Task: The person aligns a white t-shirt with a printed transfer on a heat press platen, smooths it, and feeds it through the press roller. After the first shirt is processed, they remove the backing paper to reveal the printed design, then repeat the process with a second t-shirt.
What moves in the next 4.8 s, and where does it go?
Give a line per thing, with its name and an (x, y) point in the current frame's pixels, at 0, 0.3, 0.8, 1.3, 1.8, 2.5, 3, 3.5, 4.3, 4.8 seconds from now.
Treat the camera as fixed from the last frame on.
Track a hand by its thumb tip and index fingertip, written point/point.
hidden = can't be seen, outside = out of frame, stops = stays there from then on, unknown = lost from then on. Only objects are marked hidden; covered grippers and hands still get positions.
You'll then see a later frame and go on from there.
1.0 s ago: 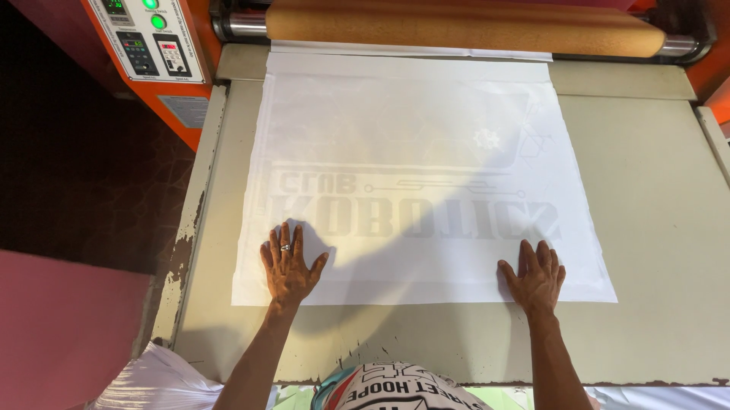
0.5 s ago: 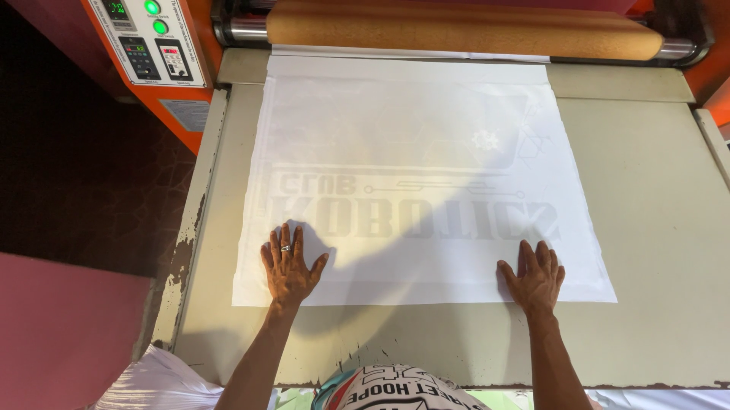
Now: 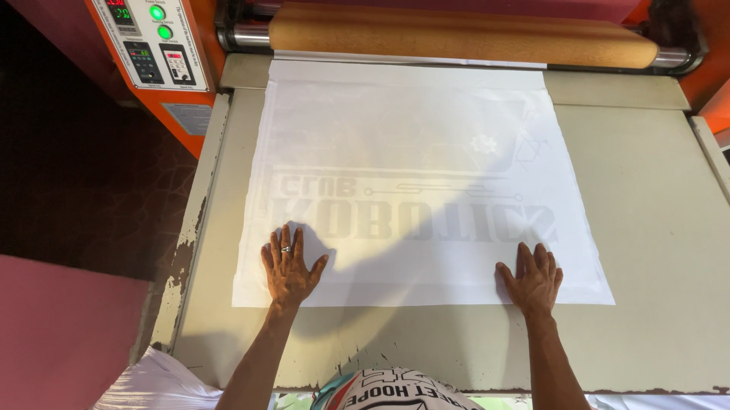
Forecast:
left hand: (327, 256)/(299, 232) (327, 255)/(300, 230) (328, 251)/(300, 226) (329, 248)/(302, 224) (329, 246)/(302, 222) (329, 242)/(303, 218) (329, 241)/(302, 217) (329, 240)/(302, 216) stops
right hand: (498, 261)/(522, 244) (499, 259)/(521, 242) (498, 256)/(521, 239) (497, 254)/(521, 238) (497, 253)/(521, 237) (497, 249)/(521, 233) (495, 248)/(520, 232) (495, 246)/(519, 230) stops

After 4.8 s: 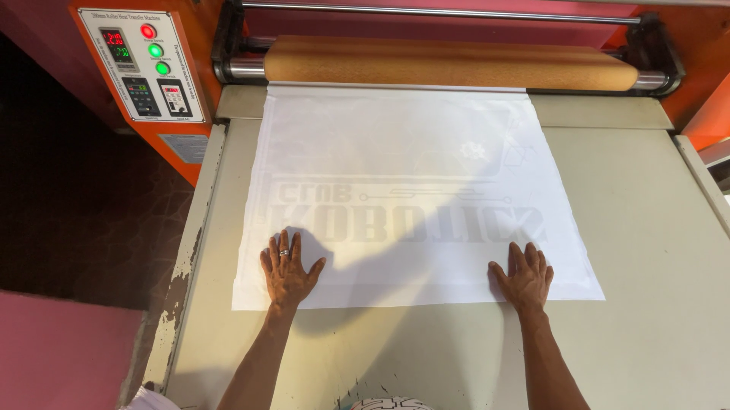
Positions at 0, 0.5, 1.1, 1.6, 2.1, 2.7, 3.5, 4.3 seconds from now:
left hand: (325, 258)/(297, 236) (324, 257)/(297, 234) (325, 255)/(298, 233) (325, 253)/(298, 231) (324, 251)/(297, 228) (324, 249)/(298, 227) (316, 286)/(290, 256) (298, 345)/(262, 319)
right hand: (491, 260)/(513, 244) (490, 258)/(512, 243) (489, 257)/(512, 241) (489, 255)/(512, 239) (489, 253)/(511, 238) (487, 252)/(510, 236) (517, 284)/(535, 282) (523, 339)/(555, 323)

